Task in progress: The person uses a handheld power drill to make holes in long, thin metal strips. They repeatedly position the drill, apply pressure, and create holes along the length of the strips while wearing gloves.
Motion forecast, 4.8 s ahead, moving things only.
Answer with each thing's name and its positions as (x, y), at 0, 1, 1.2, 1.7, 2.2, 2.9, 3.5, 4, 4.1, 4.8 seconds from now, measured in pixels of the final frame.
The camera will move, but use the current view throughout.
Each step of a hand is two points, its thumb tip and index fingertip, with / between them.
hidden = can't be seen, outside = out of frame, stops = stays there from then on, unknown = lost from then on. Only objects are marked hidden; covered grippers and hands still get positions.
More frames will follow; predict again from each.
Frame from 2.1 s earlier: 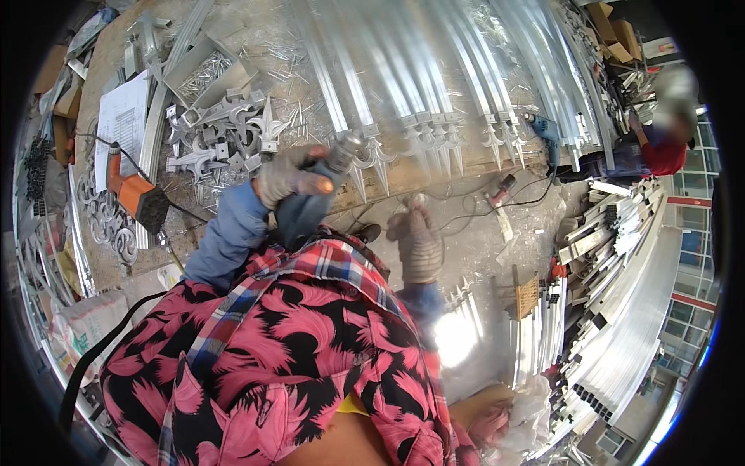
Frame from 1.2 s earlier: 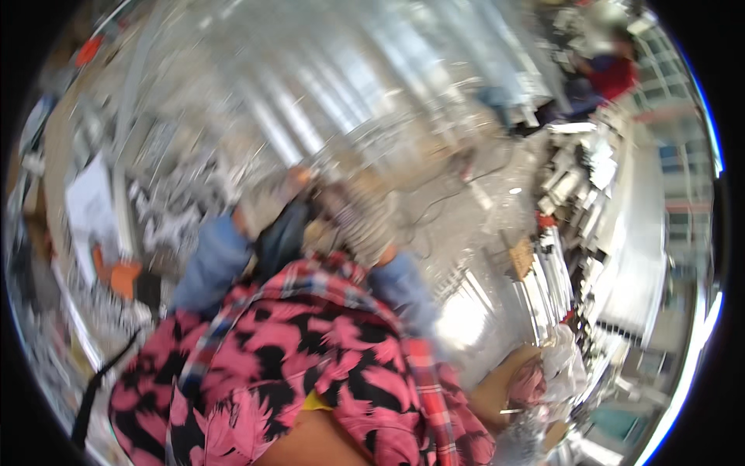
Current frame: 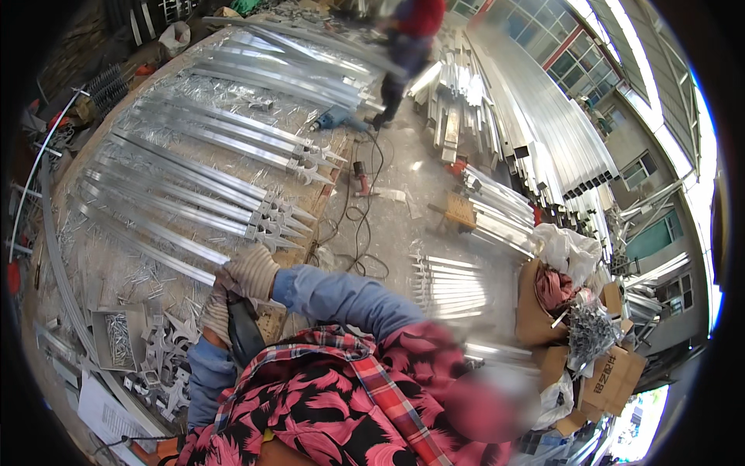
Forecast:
dark blue-gray power drill: (243, 331) (235, 340) (237, 346) (245, 345) (247, 346) (237, 354) (244, 353) (240, 353) (239, 347) (234, 352)
small metal chuck key: hidden hidden (214, 280) hidden hidden hidden (215, 287) (212, 293) (209, 291) (215, 296)
left hand: (217, 269)/(242, 275) (203, 289)/(224, 288) (194, 287)/(220, 289) (215, 285)/(240, 292) (208, 291)/(232, 295) (203, 302)/(233, 307) (202, 296)/(233, 298) (197, 296)/(218, 297) (198, 294)/(216, 290) (197, 299)/(224, 300)
right hand: (222, 274)/(235, 274) (191, 284)/(201, 241) (208, 305)/(220, 248) (226, 272)/(241, 277) (207, 282)/(217, 266) (207, 290)/(209, 287) (215, 282)/(239, 302) (206, 270)/(229, 300) (212, 262)/(231, 306) (222, 291)/(230, 293)

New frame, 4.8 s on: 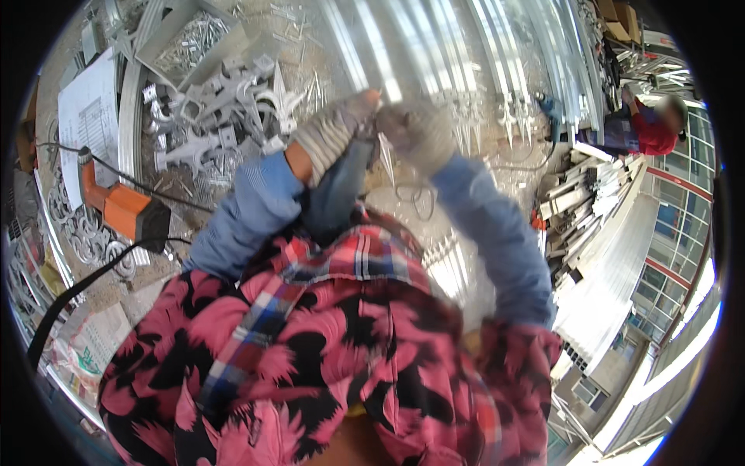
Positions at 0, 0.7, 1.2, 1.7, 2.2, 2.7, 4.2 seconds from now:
dark blue-gray power drill: (340, 184) (336, 189) (318, 184) (392, 151) (413, 195) (419, 208) (391, 203)
small metal chuck key: (393, 120) (389, 129) (448, 112) (453, 124) (457, 136) (462, 148) hidden
left hand: (375, 102)/(384, 128) (362, 95)/(375, 130) (338, 126)/(343, 110) (425, 97)/(414, 74) (454, 137)/(450, 147) (458, 142)/(456, 166) (408, 121)/(420, 151)
right hand: (383, 116)/(385, 124) (395, 119)/(388, 171) (461, 115)/(449, 121) (354, 199)/(357, 161) (478, 145)/(470, 146) (478, 149)/(473, 153) (401, 123)/(421, 126)

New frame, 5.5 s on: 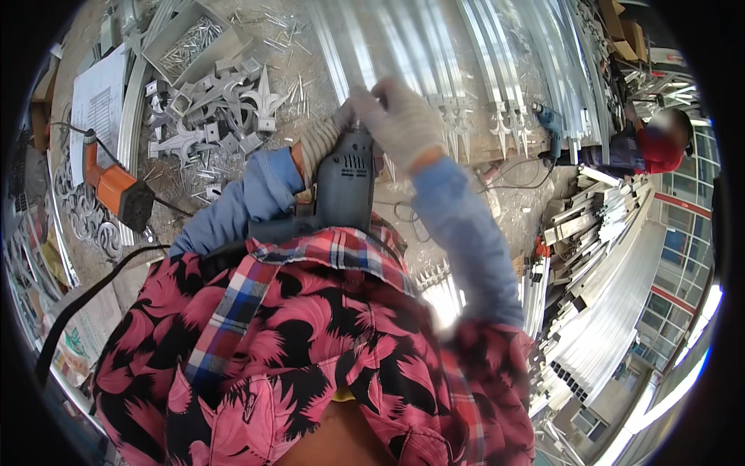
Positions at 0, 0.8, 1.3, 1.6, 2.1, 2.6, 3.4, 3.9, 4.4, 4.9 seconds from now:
dark blue-gray power drill: (346, 184) (350, 183) (350, 177) (348, 197) (330, 175) (352, 192) (343, 185) (344, 197) (353, 183) (333, 181)
small metal chuck key: hidden hidden (390, 103) (381, 101) (366, 96) (402, 128) hidden hidden hidden hidden
left hand: (356, 102)/(375, 129) (366, 106)/(389, 136) (364, 96)/(381, 128) (377, 105)/(394, 140) (338, 82)/(370, 123) (396, 129)/(397, 147) (372, 101)/(367, 115) (387, 106)/(392, 141) (392, 104)/(399, 140) (370, 97)/(382, 135)
right hand: (370, 90)/(376, 95) (371, 85)/(358, 92) (408, 86)/(391, 116) (395, 110)/(400, 123) (451, 97)/(410, 133) (407, 98)/(405, 132) (372, 75)/(373, 104) (396, 96)/(390, 124) (397, 91)/(394, 120) (373, 93)/(390, 102)

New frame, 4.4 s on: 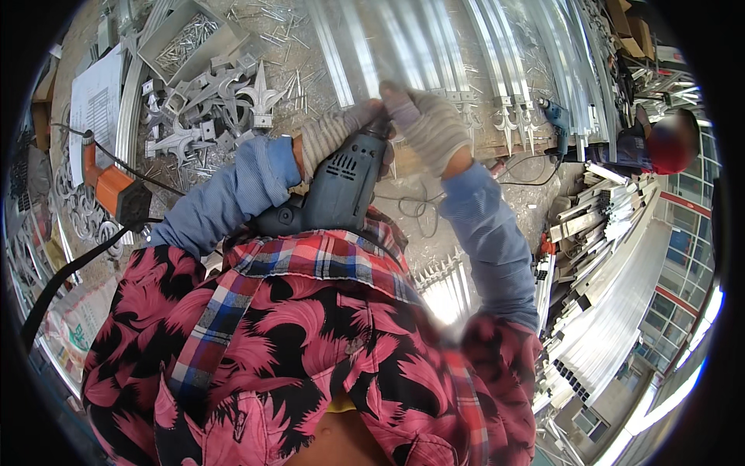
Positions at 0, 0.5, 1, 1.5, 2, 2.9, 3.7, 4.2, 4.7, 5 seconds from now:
dark blue-gray power drill: (345, 182) (324, 180) (319, 182) (320, 189) (323, 183) (310, 171) (302, 158) (220, 161) (151, 227) (194, 189)
left hand: (382, 101)/(391, 138) (360, 94)/(374, 133) (359, 108)/(376, 133) (351, 117)/(371, 142) (364, 138)/(363, 120) (330, 134)/(342, 133) (309, 75)/(342, 111) (163, 110)/(221, 110) (82, 206)/(114, 176) (141, 139)/(190, 129)
right hand: (388, 87)/(387, 117) (363, 90)/(383, 99) (379, 85)/(362, 94) (374, 99)/(363, 100) (430, 95)/(391, 160) (342, 127)/(341, 135) (355, 99)/(340, 118) (343, 140)/(342, 134) (307, 160)/(304, 148) (304, 179)/(303, 164)

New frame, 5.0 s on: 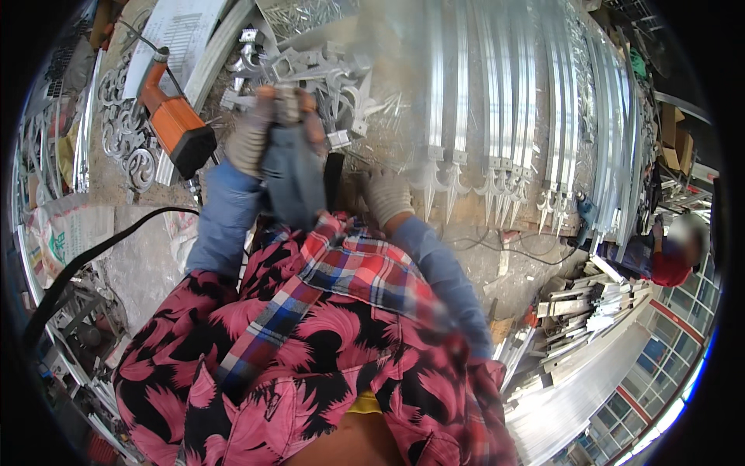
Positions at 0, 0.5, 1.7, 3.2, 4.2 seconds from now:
dark blue-gray power drill: (292, 169) (334, 187) (352, 211) (438, 242) (403, 214)
small metal chuck key: hidden hidden hidden (511, 262) (464, 182)
left hand: (258, 92)/(307, 106) (381, 154)/(390, 150) (408, 197)/(416, 183) (485, 175)/(481, 198) (450, 147)/(452, 162)
right hand: (365, 191)/(368, 177) (435, 138)/(428, 122) (441, 149)/(435, 135) (517, 267)/(519, 258) (459, 188)/(471, 166)

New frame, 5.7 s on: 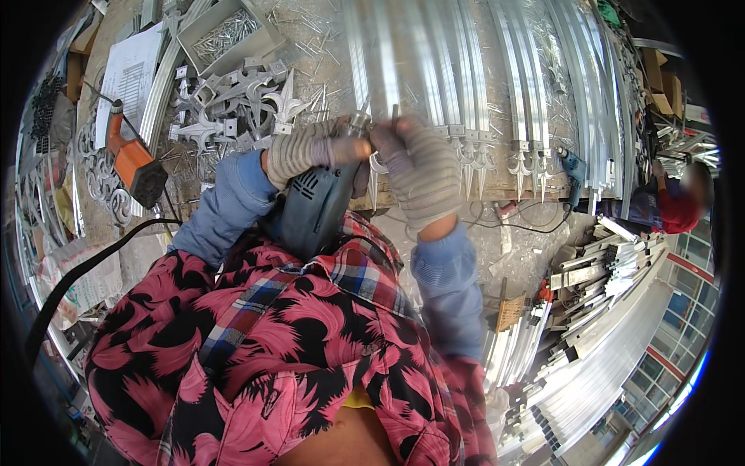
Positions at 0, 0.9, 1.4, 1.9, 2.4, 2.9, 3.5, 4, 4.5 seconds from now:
dark blue-gray power drill: (317, 200) (319, 217) (315, 200) (310, 202) (320, 202) (322, 210) (322, 220) (335, 217) (319, 215)
small metal chuck key: (393, 119) hidden hidden (369, 145) hidden hidden hidden hidden hidden
left hand: (351, 148)/(356, 151) (383, 181)/(385, 162) (350, 172)/(359, 160) (350, 168)/(351, 157) (353, 145)/(360, 149) (357, 148)/(355, 145) (361, 143)/(363, 145) (379, 141)/(376, 151) (363, 147)/(368, 172)
right hand: (380, 134)/(385, 135) (373, 116)/(393, 145) (331, 132)/(371, 110) (400, 140)/(364, 181) (371, 122)/(367, 154) (381, 129)/(374, 164) (364, 133)/(365, 143) (382, 108)/(379, 136) (349, 133)/(372, 135)

